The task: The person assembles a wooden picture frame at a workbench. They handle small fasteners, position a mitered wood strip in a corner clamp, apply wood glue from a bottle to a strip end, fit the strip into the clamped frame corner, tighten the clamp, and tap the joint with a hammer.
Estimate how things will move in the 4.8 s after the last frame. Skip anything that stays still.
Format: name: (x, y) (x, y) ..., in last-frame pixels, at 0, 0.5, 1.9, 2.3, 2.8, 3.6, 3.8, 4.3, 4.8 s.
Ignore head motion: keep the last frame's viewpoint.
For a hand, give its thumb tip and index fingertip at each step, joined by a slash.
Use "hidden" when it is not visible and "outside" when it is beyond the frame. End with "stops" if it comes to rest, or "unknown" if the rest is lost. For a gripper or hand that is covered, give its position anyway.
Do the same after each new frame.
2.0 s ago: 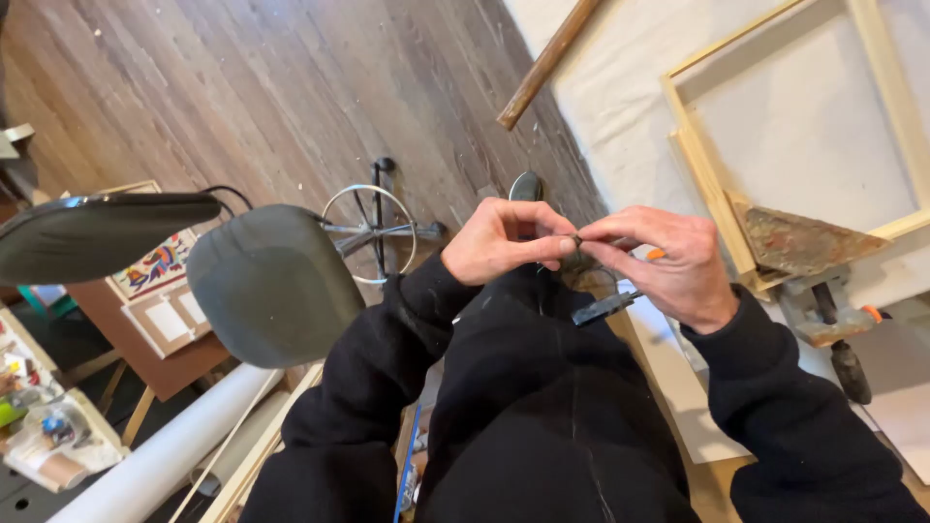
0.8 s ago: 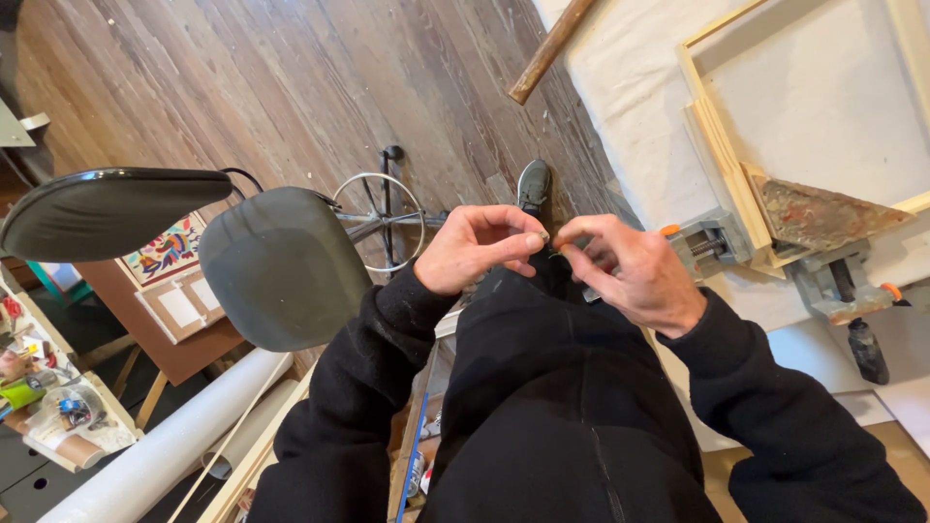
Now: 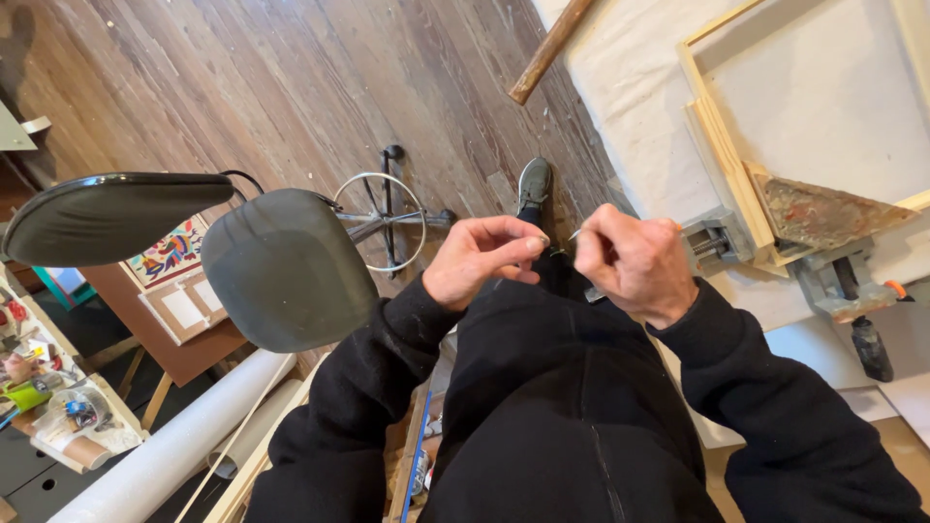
wooden-handled hammer: (552, 48) (552, 48) (552, 48) (552, 48) outside (857, 347) (818, 314) (795, 288) (793, 287)
small gray strip of nails: (546, 243) (546, 240) (610, 97) (613, 80) stops
thin single nail: (574, 234) hidden hidden (631, 204) (593, 237) (703, 272) (724, 278) (781, 296) (781, 291)
left hand: (527, 245)/(539, 241) (537, 248)/(547, 243) (613, 102)/(625, 76) (620, 200)/(623, 196) (483, 46)/(478, 49) (753, 313)/(768, 309) (759, 302)/(771, 297) (760, 298)/(771, 292) (756, 298)/(775, 286)
right hand: (591, 229)/(595, 233) (559, 253)/(551, 232) (695, 249)/(690, 239) (639, 212)/(632, 210) (606, 243)/(601, 236) (850, 347)/(856, 345) (798, 322)/(819, 325) (788, 300)/(814, 307) (787, 298)/(813, 304)

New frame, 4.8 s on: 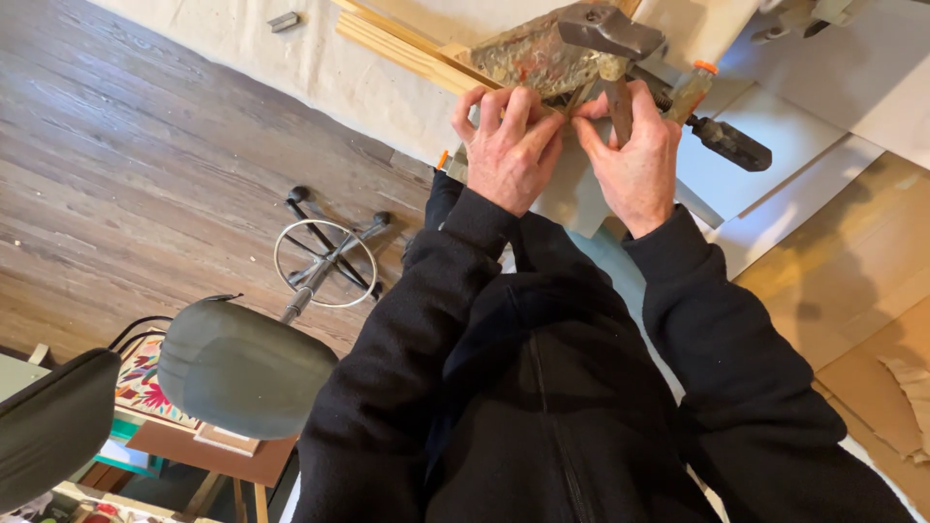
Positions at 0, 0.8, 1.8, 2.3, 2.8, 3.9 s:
wooden-handled hammer: (616, 84) (615, 86) (632, 193) (613, 183) (616, 179) (681, 228)
left hand: (558, 137)/(559, 116) (560, 134)/(562, 115) (556, 133)/(559, 124) (550, 132)/(554, 121) (550, 131)/(552, 124) (554, 152)/(577, 48)
right hand: (578, 118)/(600, 108) (582, 116)/(603, 108) (630, 239)/(644, 196) (614, 233)/(631, 182) (615, 227)/(632, 180) (663, 296)/(671, 267)

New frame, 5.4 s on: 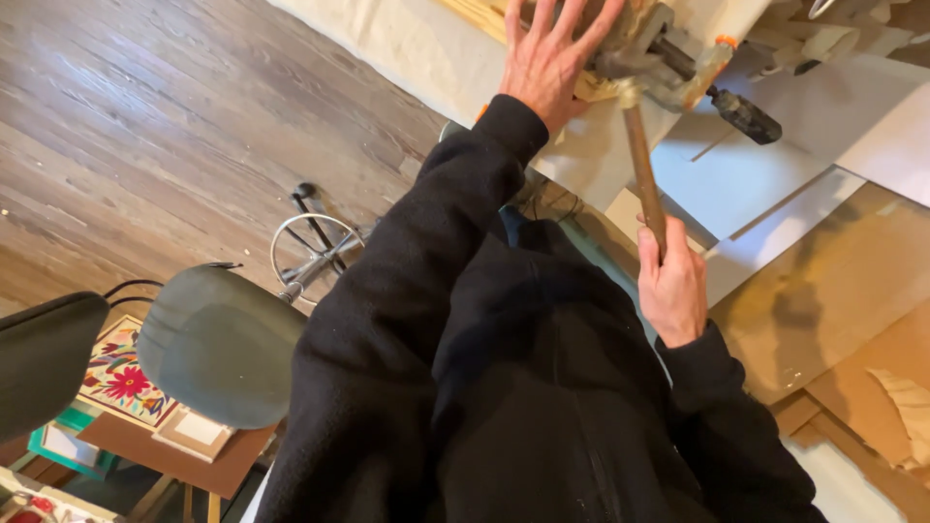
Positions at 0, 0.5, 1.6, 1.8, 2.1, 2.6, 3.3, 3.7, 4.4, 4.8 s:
wooden-handled hammer: (638, 142) (688, 163) (697, 154) (675, 111) (454, 17) outside outside stops
gray corner clamp with screw handles: (654, 51) (654, 51) (654, 51) (654, 51) (654, 51) (644, 114) (670, 102) (659, 117) (678, 123) (691, 111)
left hand: (590, 98)/outside (590, 101)/outside (585, 137)/(601, 74) (593, 182)/(574, 166) (468, 223)/(471, 213) (430, 230)/(435, 218) (502, 225)/(512, 217) (532, 228)/(511, 235) (537, 253)/(522, 239) (504, 243)/(504, 233)
right hand: (645, 231)/(649, 215) (661, 243)/(663, 225) (685, 244)/(683, 230) (684, 214)/(672, 189) (460, 122)/(469, 73) (340, 106)/(348, 57) (684, 201)/(690, 182) (721, 184)/(747, 200) (793, 162)/(767, 191) (798, 174)/(769, 202)

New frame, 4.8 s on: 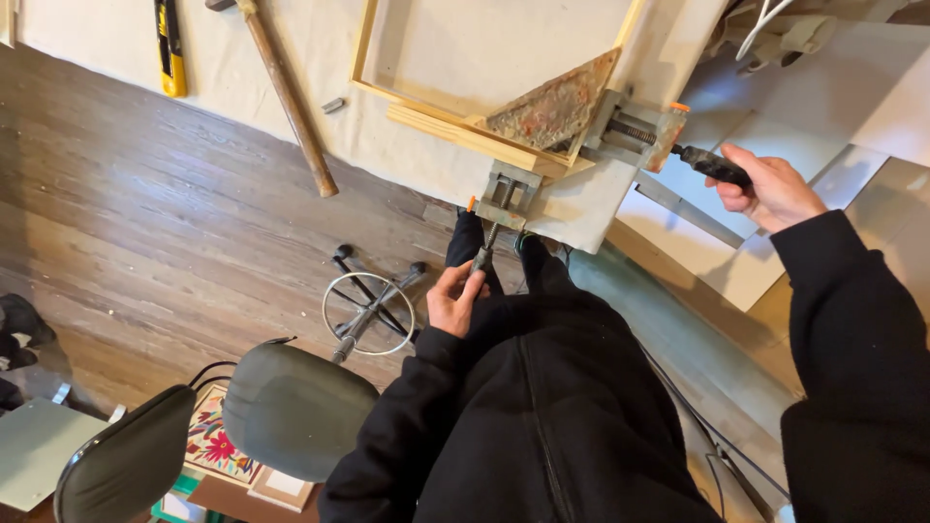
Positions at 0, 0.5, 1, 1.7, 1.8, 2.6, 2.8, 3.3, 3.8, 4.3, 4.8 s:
wooden picture frame: (497, 55) (497, 55) (497, 55) (497, 55) (495, 52) (490, 54) (477, 51) outside (307, 99) (293, 180) (269, 219)
rusty triangular weight: (555, 109) (555, 109) (555, 109) (555, 109) (558, 112) (491, 49) (443, 59) stops
gray corner clamp with screw handles: (574, 151) (568, 141) (569, 147) (522, 145) stops
left hand: (480, 275)/(479, 265) (466, 257)/(494, 264) (468, 273)/(480, 277) (542, 168)/(495, 101) (516, 174)/(500, 105) (482, 92)/(461, 19) (436, 124)/(428, 105) (312, 52)/outside (143, 109)/(97, 42) (160, 253)/(110, 228) (155, 302)/(106, 281)
right hand: (729, 146)/(712, 176) (708, 167)/(731, 163) (739, 147)/(716, 173) (754, 184)/(778, 164) (760, 189)/(783, 172) (636, 96)/(649, 77) (602, 37)/(633, 17) outside (370, 2)/outside (413, 144)/(386, 30) (434, 199)/(436, 178)

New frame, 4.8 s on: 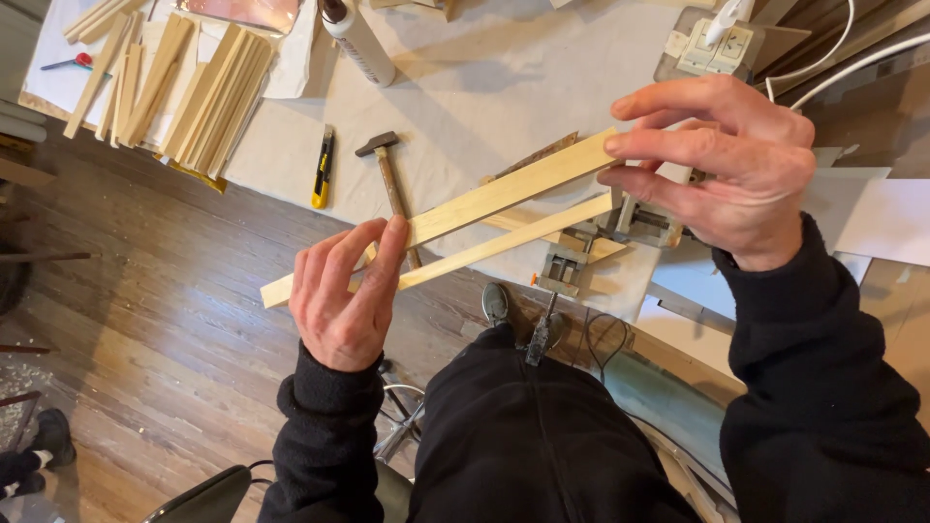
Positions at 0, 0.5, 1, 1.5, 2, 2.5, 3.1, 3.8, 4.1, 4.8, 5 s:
wooden picture frame: (458, 218) (460, 222) (461, 214) (446, 112) hidden hidden hidden hidden hidden hidden hidden
yellow and black utility knife: (323, 169) (323, 169) (323, 169) (323, 169) (323, 169) (323, 169) (315, 177) (564, 315) (586, 292) (576, 292) (578, 290)
left hand: (396, 250)/(398, 217) (398, 253)/(401, 221) (400, 249)/(400, 217) (295, 129)/(286, 103) outside outside (327, 194)/(309, 177) (572, 322)/(565, 324) (546, 265)/(557, 231) (555, 263)/(562, 235) (556, 264)/(562, 234)
right hand: (600, 167)/(617, 139) (606, 164)/(678, 110) (598, 161)/(670, 100) (675, 178)/(684, 196) (621, 266)/(610, 297) (556, 277)/(555, 285) (565, 291)/(565, 301) (573, 301)/(568, 265) (581, 275)/(587, 252) (576, 272)/(580, 253) (575, 272)/(580, 254)

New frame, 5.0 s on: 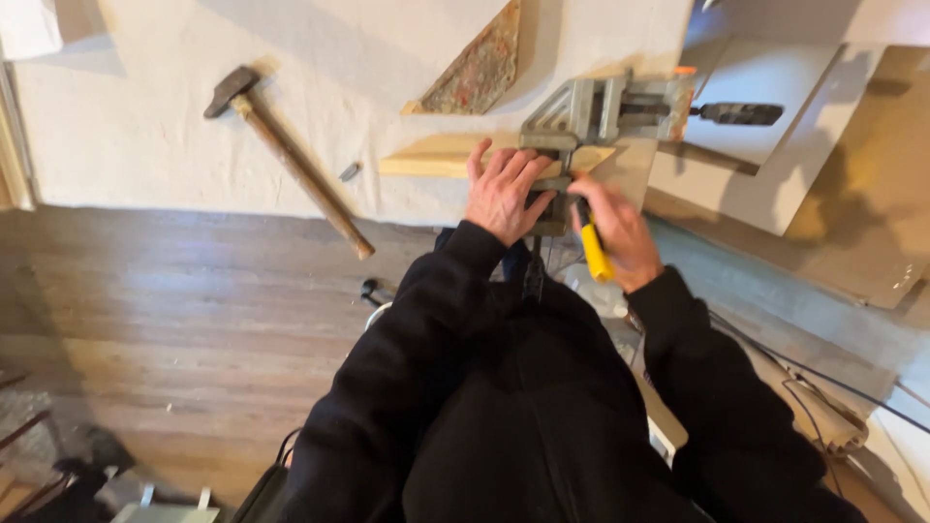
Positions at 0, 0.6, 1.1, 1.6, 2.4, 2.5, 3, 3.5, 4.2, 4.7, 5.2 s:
yellow and black utility knife: (590, 232) (600, 218) (603, 236) (601, 227) (616, 225) (620, 231) (637, 255) (450, 354) (154, 181) (163, 201) (163, 201)
left hand: (549, 196)/(547, 159) (551, 198)/(547, 165) (552, 194)/(547, 158) (546, 197)/(543, 161) (552, 189)/(549, 154) (545, 193)/(543, 152) (545, 259)/(544, 253) (379, 304)/(435, 299) (196, 174)/(126, 175) outside (53, 161)/outside
right hand: (580, 208)/(581, 187) (586, 196)/(586, 170) (586, 208)/(586, 185) (590, 197)/(586, 177) (596, 208)/(594, 189) (594, 210)/(592, 191) (611, 249)/(591, 229) (448, 299)/(424, 290) (404, 291)/(384, 272) (404, 281)/(391, 265) (396, 277)/(382, 261)

